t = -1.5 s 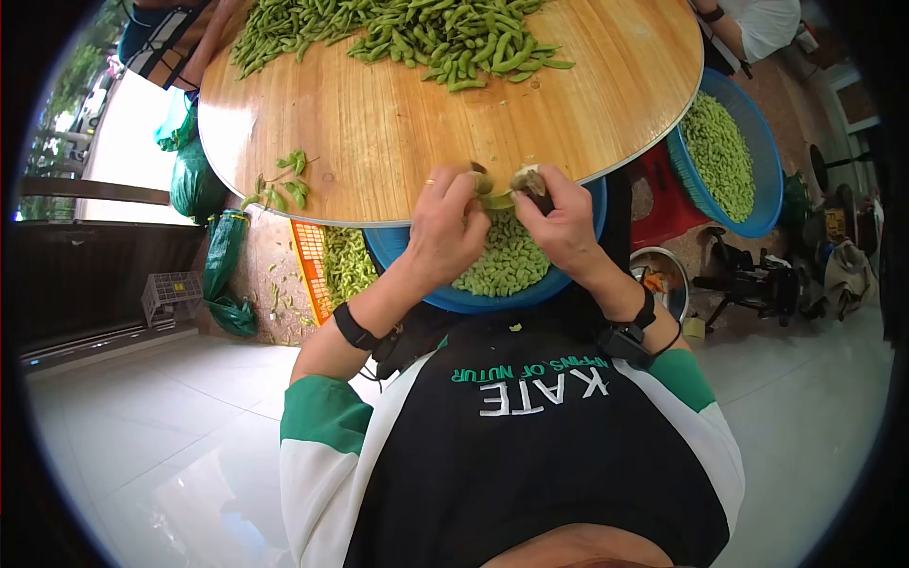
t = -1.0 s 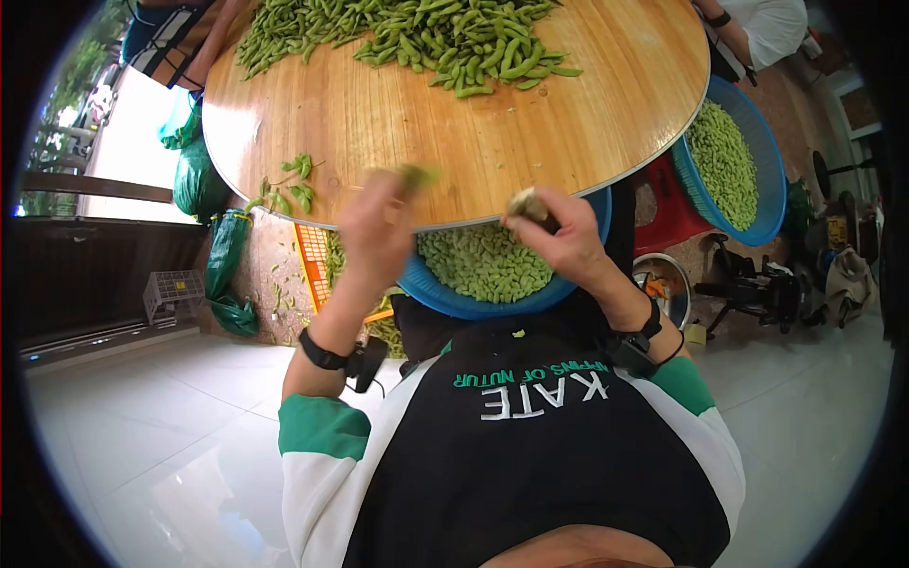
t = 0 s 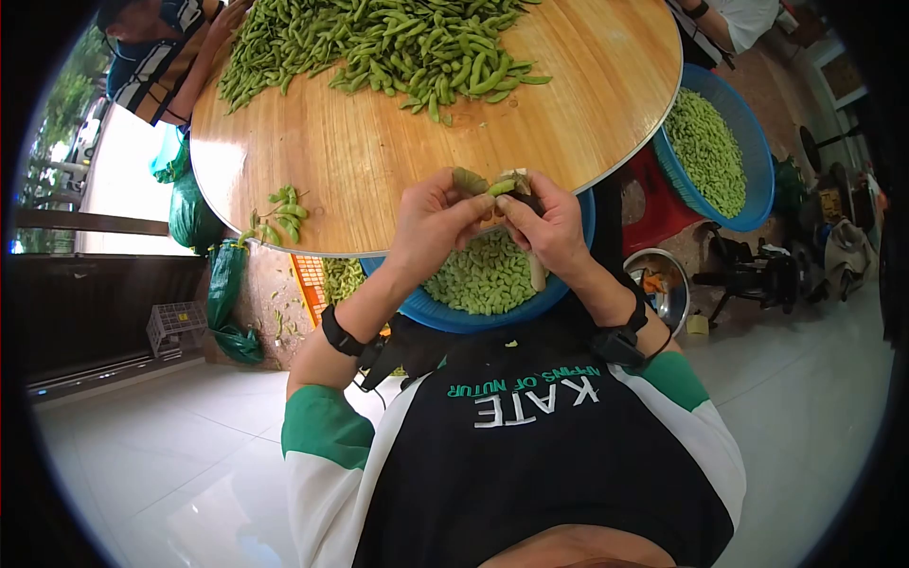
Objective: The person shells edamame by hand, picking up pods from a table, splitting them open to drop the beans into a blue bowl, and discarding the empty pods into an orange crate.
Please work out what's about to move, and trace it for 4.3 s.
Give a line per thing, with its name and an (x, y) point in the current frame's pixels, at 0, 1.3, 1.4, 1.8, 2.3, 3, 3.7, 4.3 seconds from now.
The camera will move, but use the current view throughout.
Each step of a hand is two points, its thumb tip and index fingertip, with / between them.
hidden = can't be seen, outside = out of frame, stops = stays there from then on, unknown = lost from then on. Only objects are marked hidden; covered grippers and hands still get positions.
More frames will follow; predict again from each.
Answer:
small knife with cream handle: (528, 227) (530, 221) (530, 221) (530, 221) (538, 241) (564, 222) (525, 252) (520, 254)
green edamame pod: (500, 187) (492, 207) (489, 212) (494, 208) (396, 195) (310, 186) stops
green edamame pod: hidden hidden hidden hidden hidden (422, 109) (476, 179) (481, 189)
left hand: (487, 197)/(484, 195) (486, 223)/(490, 223) (488, 226)/(488, 225) (491, 232)/(480, 228) (375, 201)/(377, 191) (421, 112)/(407, 111) (454, 197)/(462, 193) (464, 208)/(471, 202)
right hand: (503, 201)/(499, 193) (502, 218)/(499, 203) (503, 220)/(502, 203) (500, 222)/(505, 212) (510, 240)/(499, 229) (542, 200)/(542, 190) (509, 203)/(478, 198) (499, 219)/(471, 199)

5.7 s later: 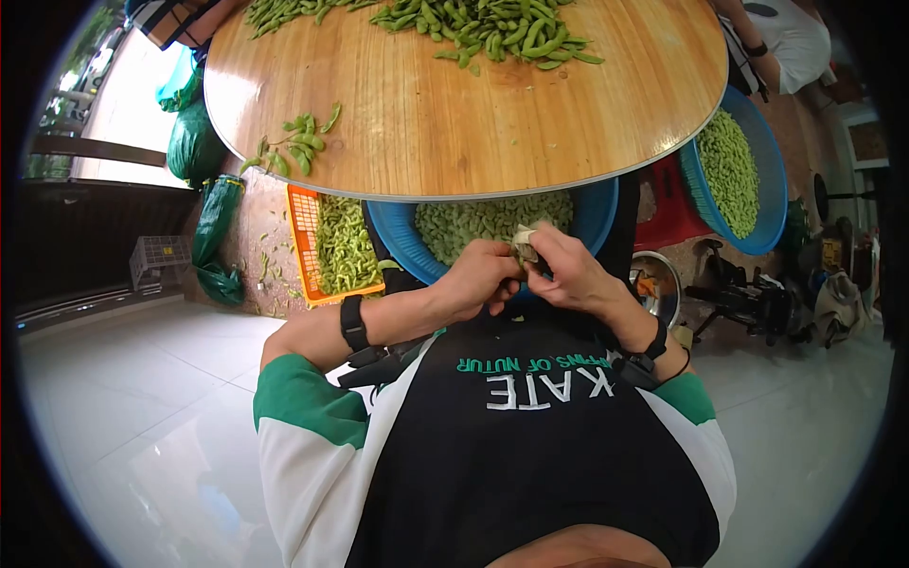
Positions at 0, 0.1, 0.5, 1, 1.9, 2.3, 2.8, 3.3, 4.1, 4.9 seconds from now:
small knife with cream handle: (538, 261) (535, 261) (525, 259) (554, 241) (591, 223) (614, 174) (599, 170) (600, 172) stops
green edamame pod: (520, 256) (518, 255) (511, 254) (346, 142) (333, 151) (333, 151) hidden hidden hidden hidden
left hand: (522, 268)/(524, 274) (519, 268)/(521, 273) (508, 268)/(511, 276) (337, 165)/(346, 146) (420, 234)/(423, 231) (354, 264)/(357, 256) (465, 58)/(457, 50) (440, 74)/(434, 78) (481, 258)/(494, 250) (457, 248)/(467, 246)
right hand: (534, 267)/(532, 250) (530, 267)/(528, 248) (522, 264)/(519, 244) (528, 247)/(531, 233) (572, 210)/(568, 203) (629, 126)/(604, 115) (608, 118)/(586, 109) (603, 125)/(585, 113) stops

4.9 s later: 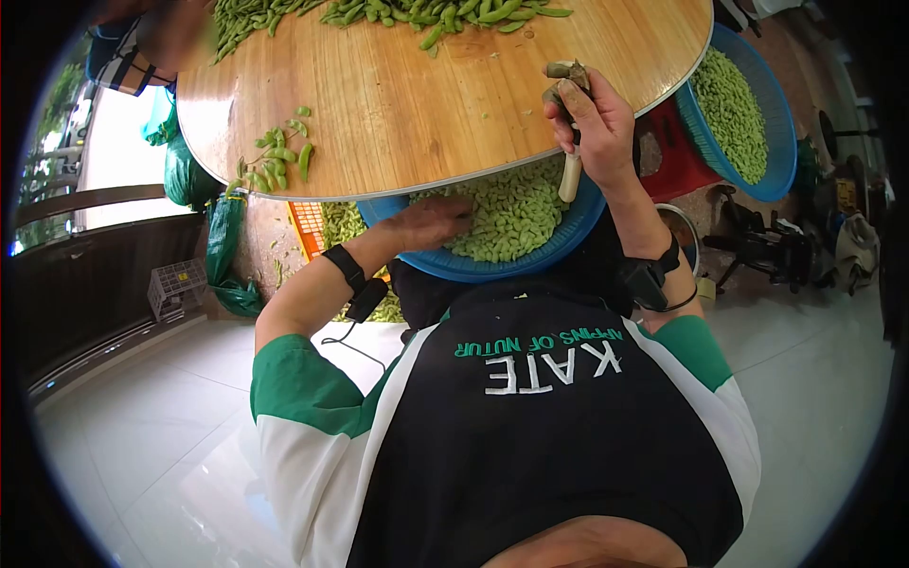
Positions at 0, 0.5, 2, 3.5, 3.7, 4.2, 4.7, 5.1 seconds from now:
small knife with cream handle: (575, 139) (575, 138) (553, 168) (570, 179) (599, 198) (597, 180) (608, 144) (601, 141)
green edamame pod: (432, 37) (432, 37) (504, 103) (516, 149) (554, 135) (498, 119) hidden hidden
left hand: (452, 231)/(461, 228) (419, 244)/(431, 232) (494, 103)/(492, 102) (514, 141)/(527, 137) (505, 154)/(523, 156) (497, 137)/(492, 119) (395, 96)/(393, 86) (449, 56)/(445, 44)
right hand: (568, 86)/(548, 72) (567, 87)/(551, 79) (534, 124)/(502, 101) (543, 175)/(524, 130) (578, 159)/(558, 122) (580, 133)/(555, 101) (605, 94)/(587, 69) (591, 90)/(574, 67)

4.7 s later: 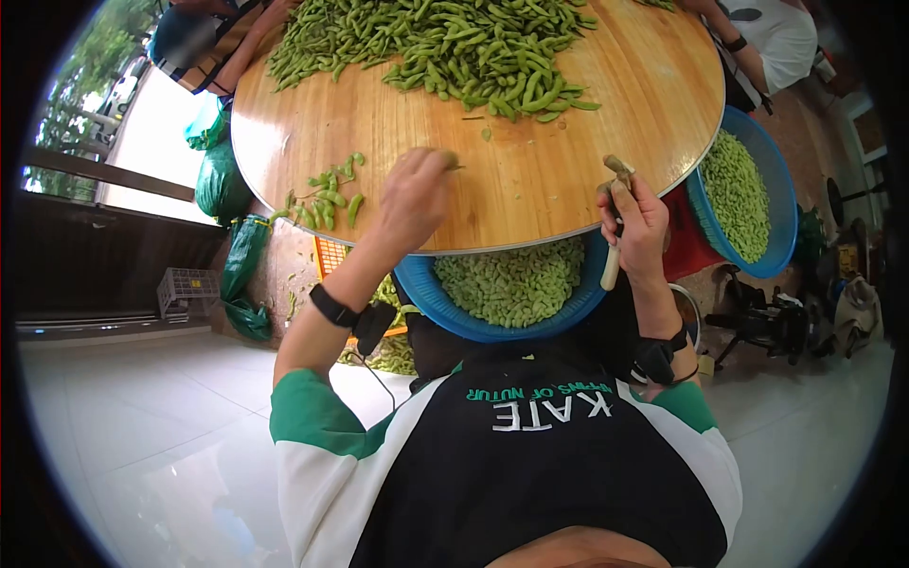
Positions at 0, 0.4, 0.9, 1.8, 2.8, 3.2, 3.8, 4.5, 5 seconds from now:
small knife with cream handle: (618, 230) (612, 228) (614, 231) (617, 231) (571, 262) (562, 269) (568, 279) (578, 244) (566, 254)
bunch of empty edamame pods: (324, 199) (324, 199) (274, 228) hidden hidden hidden hidden hidden hidden
handful of edamame pods: hidden hidden (549, 98) (562, 98) (446, 125) stops
green edamame pod: hidden hidden hidden hidden (534, 190) (530, 195) (531, 204) (544, 225) (542, 255)
left hand: (447, 170)/(447, 160) (494, 140)/(493, 128) (315, 193)/(306, 180) (578, 116)/(580, 100) (520, 200)/(521, 188) (516, 211)/(524, 202) (524, 214)/(518, 202) (529, 231)/(527, 242) (524, 266)/(520, 267)
right hand: (619, 187)/(607, 163) (608, 183)/(597, 161) (613, 182)/(602, 181) (617, 181)/(604, 169) (561, 211)/(533, 194) (552, 218)/(526, 195) (562, 213)/(533, 195) (549, 241)/(564, 206) (556, 251)/(559, 228)

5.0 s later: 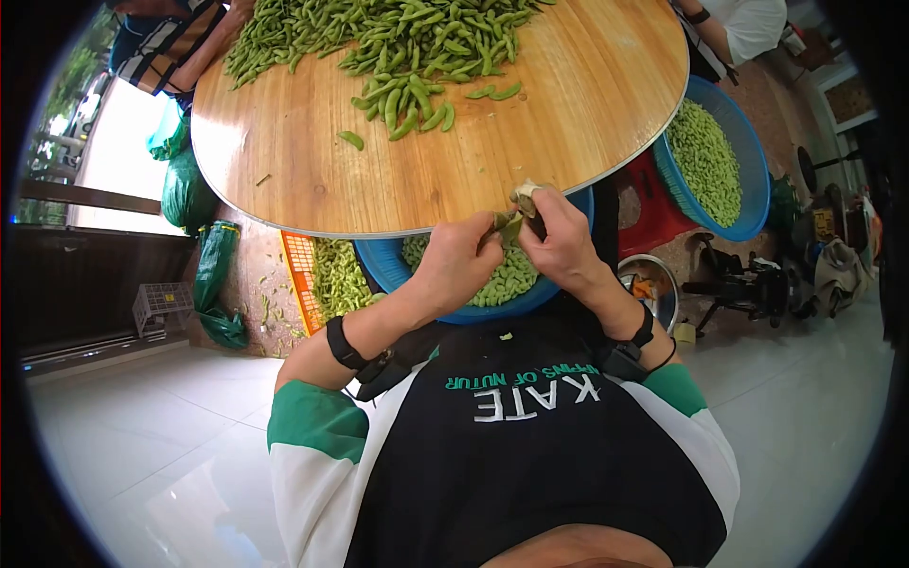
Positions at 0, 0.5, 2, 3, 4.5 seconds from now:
small knife with cream handle: (535, 223) (526, 251) (539, 254) (526, 254) (528, 224)
green edamame pod: (352, 139) (352, 139) (492, 196) (493, 183) (499, 228)
left hand: (493, 238)/(489, 240) (329, 208)/(338, 194) (473, 202)/(480, 204) (478, 190)/(488, 194) (484, 239)/(482, 251)
right hand: (525, 221)/(526, 197) (502, 261)/(505, 242) (520, 211)/(490, 200) (507, 212)/(487, 198) (515, 222)/(506, 201)

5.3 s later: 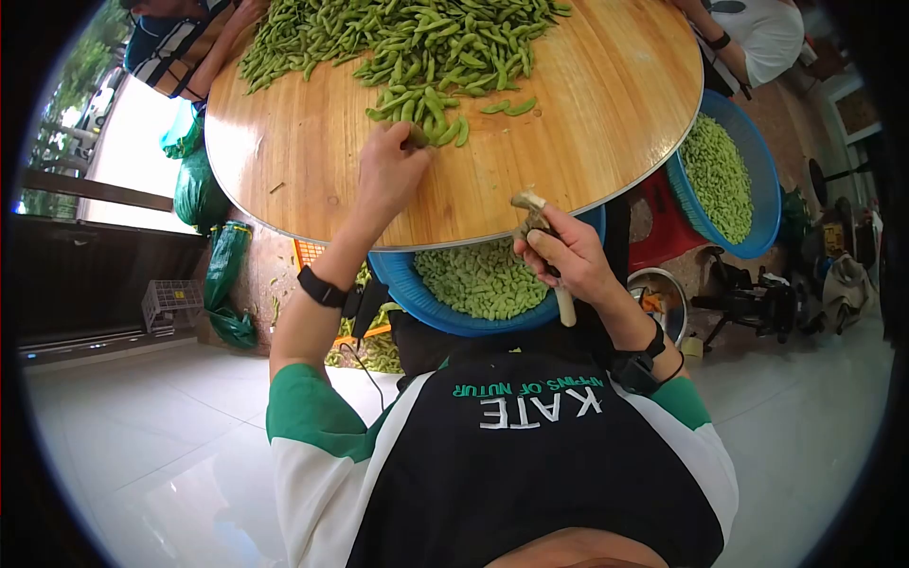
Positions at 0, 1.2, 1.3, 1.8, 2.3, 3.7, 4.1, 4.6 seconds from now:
small knife with cream handle: (551, 263) (530, 263) (534, 239) (547, 270) (550, 275) (509, 227) (515, 265) (549, 263)
green edamame pod: (418, 136) (499, 204) (504, 220) (503, 217) (512, 217) (461, 258) hidden hidden
left hand: (422, 147)/(419, 141) (482, 202)/(487, 197) (481, 204)/(485, 203) (508, 227)/(509, 205) (504, 232)/(507, 224) (461, 256)/(464, 253) (371, 253)/(366, 245) (450, 146)/(441, 143)
right hand: (535, 238)/(516, 204) (510, 236)/(495, 207) (511, 241)/(502, 205) (529, 232)/(511, 203) (529, 240)/(503, 215) (499, 228)/(499, 201) (510, 271)/(501, 255) (528, 235)/(510, 208)

